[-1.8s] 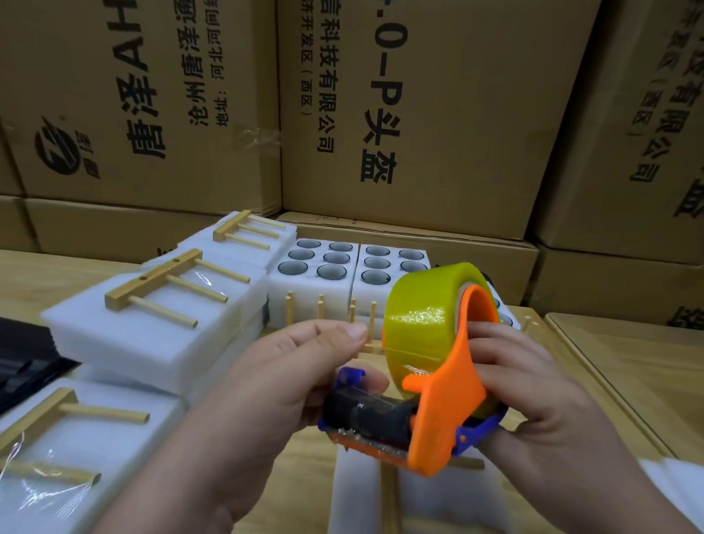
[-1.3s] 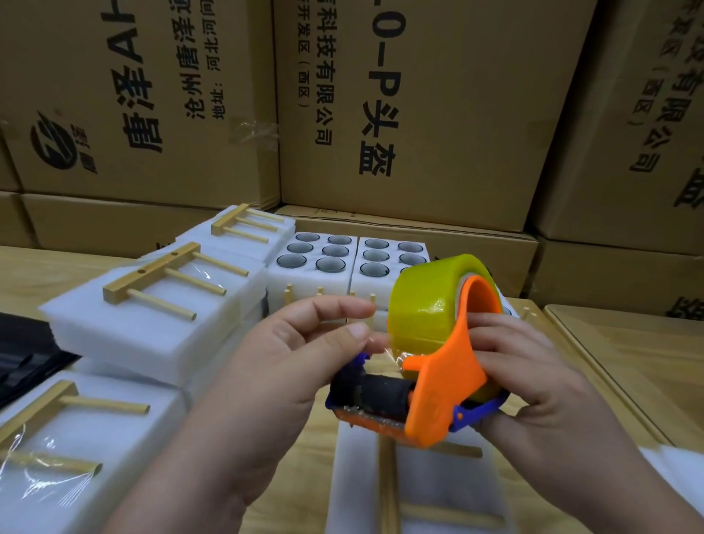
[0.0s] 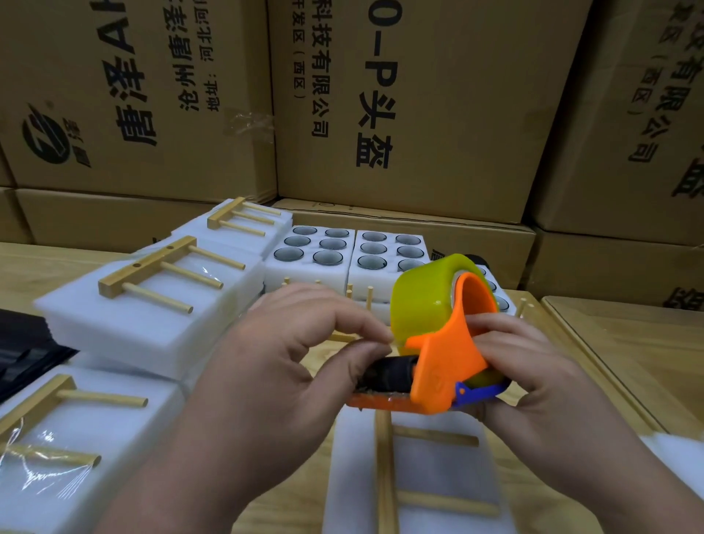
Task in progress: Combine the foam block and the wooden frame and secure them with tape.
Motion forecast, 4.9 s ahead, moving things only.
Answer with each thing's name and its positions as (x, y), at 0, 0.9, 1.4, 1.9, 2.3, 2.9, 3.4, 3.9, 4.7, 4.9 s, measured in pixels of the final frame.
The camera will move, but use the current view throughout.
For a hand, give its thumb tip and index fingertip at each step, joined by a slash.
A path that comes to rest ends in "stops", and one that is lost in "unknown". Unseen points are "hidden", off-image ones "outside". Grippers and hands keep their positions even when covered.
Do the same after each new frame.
orange and blue tape dispenser: (440, 339) (502, 321) (545, 382) (566, 399) (432, 391) (424, 348) (417, 377) (397, 377) (492, 404) (523, 432)
right hand: (442, 399)/(438, 372) (514, 374)/(511, 350) (618, 369)/(573, 325) (535, 293)/(543, 287) (308, 273)/(399, 270) (308, 258)/(376, 261) (305, 289)/(368, 288) (283, 293)/(350, 291) (414, 320)/(457, 316) (457, 360)/(480, 355)

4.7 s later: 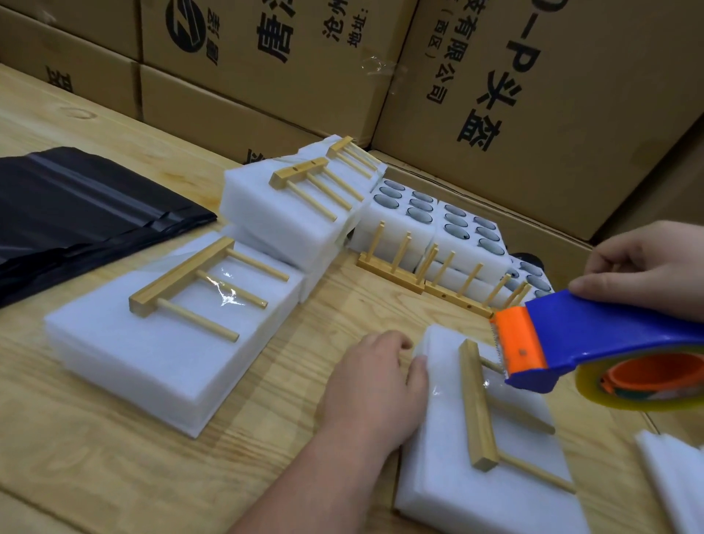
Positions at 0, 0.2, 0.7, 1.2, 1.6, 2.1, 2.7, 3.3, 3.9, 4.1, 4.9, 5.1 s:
orange and blue tape dispenser: (605, 347) (620, 375) (629, 399) (639, 400) (635, 398) (641, 413) (658, 412) (701, 452) outside outside (673, 465) (666, 469)
left hand: (423, 353)/(411, 335) (485, 391)/(458, 321) unknown
right hand: (581, 270)/(578, 285) (594, 309)/(579, 321) (596, 338)/(581, 355) (640, 441)/(591, 343) (642, 441)/(575, 345) (575, 345)/(607, 397) (611, 353)/(613, 395) unknown

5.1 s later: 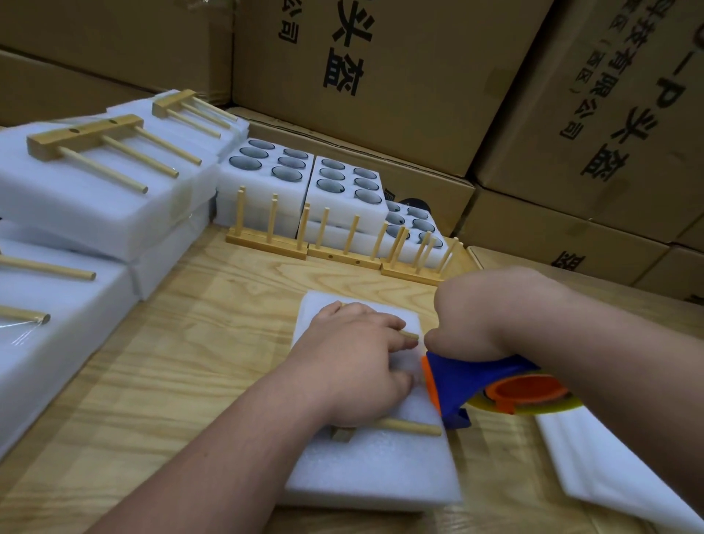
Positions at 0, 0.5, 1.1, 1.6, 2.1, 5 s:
orange and blue tape dispenser: (497, 383) (501, 399) (480, 324) (464, 346) stops
white covered foam block: (372, 418) (372, 418) (372, 418) (372, 418) (372, 418) outside
wooden three-peg frame: (368, 424) (368, 424) (368, 424) (368, 424) (368, 424) outside
left hand: (417, 365)/(425, 328) (417, 364)/(426, 334) (421, 367)/(431, 346) (419, 369)/(424, 336) (416, 369)/(430, 337) outside
right hand: (424, 328)/(460, 331) (422, 353)/(455, 349) (480, 302)/(487, 291) (439, 332)/(430, 317) (411, 320)/(409, 297) (414, 315)/(400, 316)

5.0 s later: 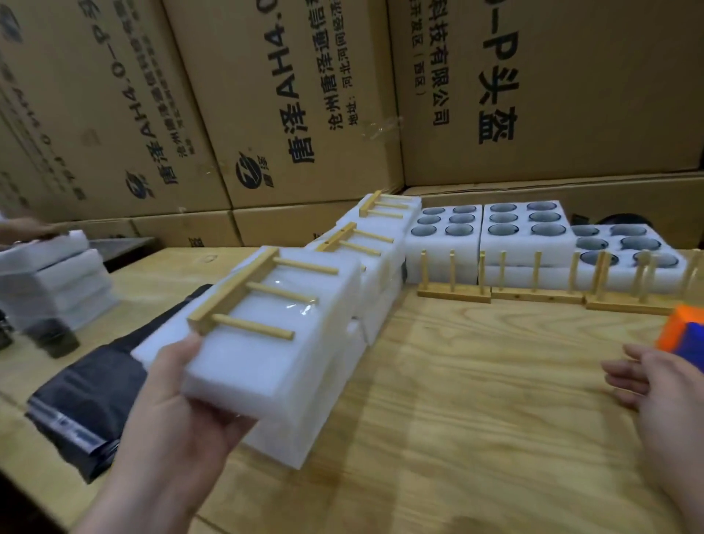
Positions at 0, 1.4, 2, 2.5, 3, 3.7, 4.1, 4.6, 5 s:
white covered foam block: (259, 328) (299, 333) stops
wooden three-peg frame: (253, 290) (284, 303) stops
foam block holding six glass cups: (526, 228) (526, 228) (526, 228) (526, 228) (521, 222) (536, 137) (539, 193) (541, 327) (556, 404)
left hand: (204, 337)/(228, 322) (440, 487)/(458, 412) (481, 385)/(460, 342) (481, 380)/(461, 335) (485, 383)/(460, 330) (485, 379)/(461, 329) (484, 377)/(460, 331) (484, 380)/(460, 333) (469, 370)/(457, 334)
right hand: (637, 351)/(617, 353) (633, 357)/(612, 351) (559, 384)/(554, 384) (544, 257)/(539, 246) (522, 248)/(491, 238) (536, 181)/(526, 161) (547, 233)/(545, 202) (550, 381)/(535, 332) (529, 431)/(516, 403)

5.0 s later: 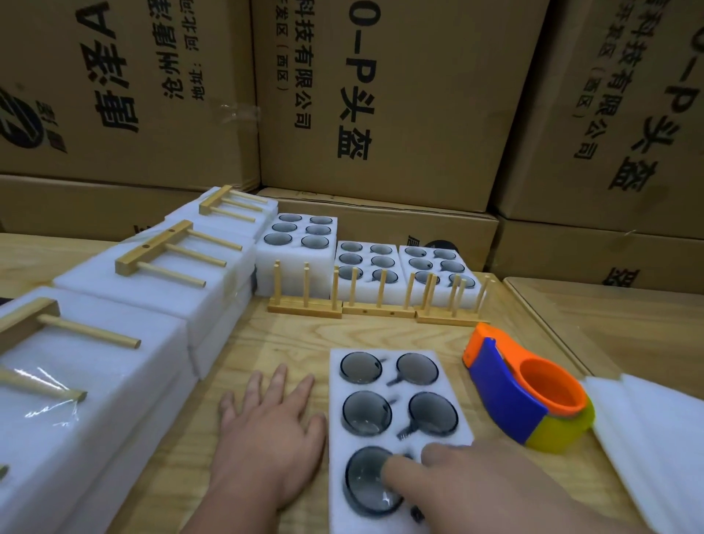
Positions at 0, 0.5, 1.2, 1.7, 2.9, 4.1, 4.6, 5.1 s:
foam block holding six glass cups: (398, 429) (398, 443) (395, 456) (406, 480) outside stops
thin white foam sheet: (664, 446) (664, 446) (664, 446) (664, 446) (664, 446) (634, 306) (424, 425) (422, 427)
left hand: (318, 400)/(308, 358) (320, 399)/(308, 360) (305, 426)/(291, 385) (310, 421)/(289, 385) (309, 419)/(284, 380) (310, 419)/(285, 380) (310, 421)/(282, 381) (322, 455)/(333, 435)
right hand: (378, 481)/(365, 440) (329, 401)/(349, 344) (359, 393)/(370, 352) (344, 447)/(367, 387) (592, 364)/(584, 378) outside (501, 403)/(474, 397) (511, 412)/(475, 414)

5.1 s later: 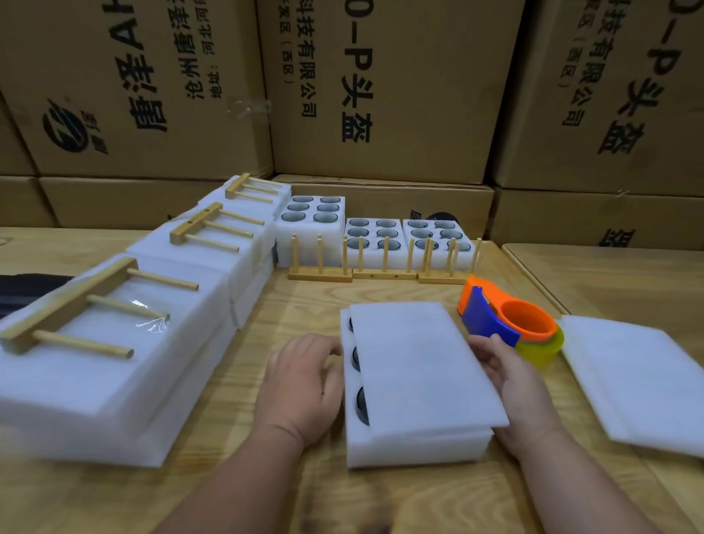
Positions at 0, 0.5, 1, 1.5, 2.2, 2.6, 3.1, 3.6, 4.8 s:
thin white foam sheet: (422, 366) (415, 368) (413, 367) (412, 371) (400, 373) stops
wooden three-peg frame: (320, 268) (320, 268) (320, 268) (320, 268) (320, 268) (320, 268) (315, 266) (313, 267) (403, 320)
left hand: (337, 365)/(345, 356) (340, 363)/(339, 374) (340, 362)/(344, 367) (339, 361)/(341, 364) (333, 352)/(315, 328) (331, 354)/(314, 326) (333, 352)/(312, 320) (335, 353)/(313, 320) (333, 352)/(315, 325)
right hand: (488, 337)/(460, 342) (481, 337)/(450, 348) (481, 339)/(450, 347) (481, 339)/(450, 351) (511, 322)/(483, 323) (358, 252)/(356, 253) (323, 254)/(320, 245) (331, 253)/(321, 247) (429, 282)/(422, 277)

